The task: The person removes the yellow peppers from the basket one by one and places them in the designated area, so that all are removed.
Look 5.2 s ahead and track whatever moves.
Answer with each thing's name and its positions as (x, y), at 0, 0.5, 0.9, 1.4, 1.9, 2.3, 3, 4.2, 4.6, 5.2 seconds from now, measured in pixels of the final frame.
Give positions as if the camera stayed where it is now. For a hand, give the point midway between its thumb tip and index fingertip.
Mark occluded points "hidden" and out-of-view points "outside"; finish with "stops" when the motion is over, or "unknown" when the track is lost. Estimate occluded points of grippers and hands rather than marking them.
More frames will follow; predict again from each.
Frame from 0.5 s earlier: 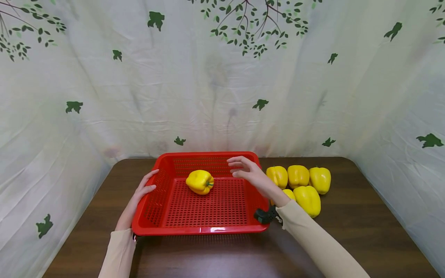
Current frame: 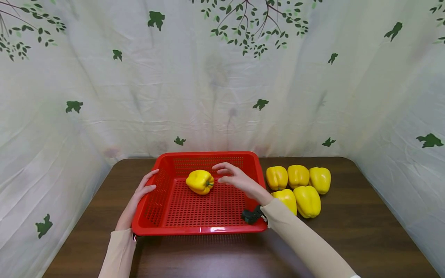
yellow bell pepper: (200, 182) (200, 182) (200, 182) (199, 181) (202, 178) (208, 178) (206, 178) (219, 175) (227, 175) (240, 173)
right hand: (209, 175) (202, 180) (198, 184) (195, 183) (198, 179) (201, 175) (201, 171) (215, 166) (224, 164) (237, 162)

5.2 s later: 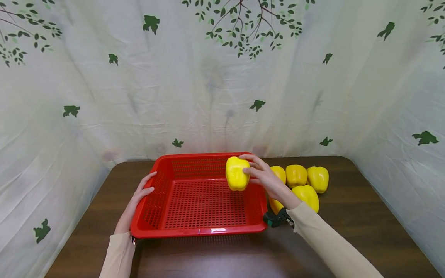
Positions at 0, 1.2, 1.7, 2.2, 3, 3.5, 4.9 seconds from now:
yellow bell pepper: (237, 174) (264, 173) (278, 174) (291, 177) (311, 181) (321, 184) (331, 203)
right hand: (234, 163) (264, 162) (277, 162) (290, 165) (310, 170) (322, 173) (328, 189)

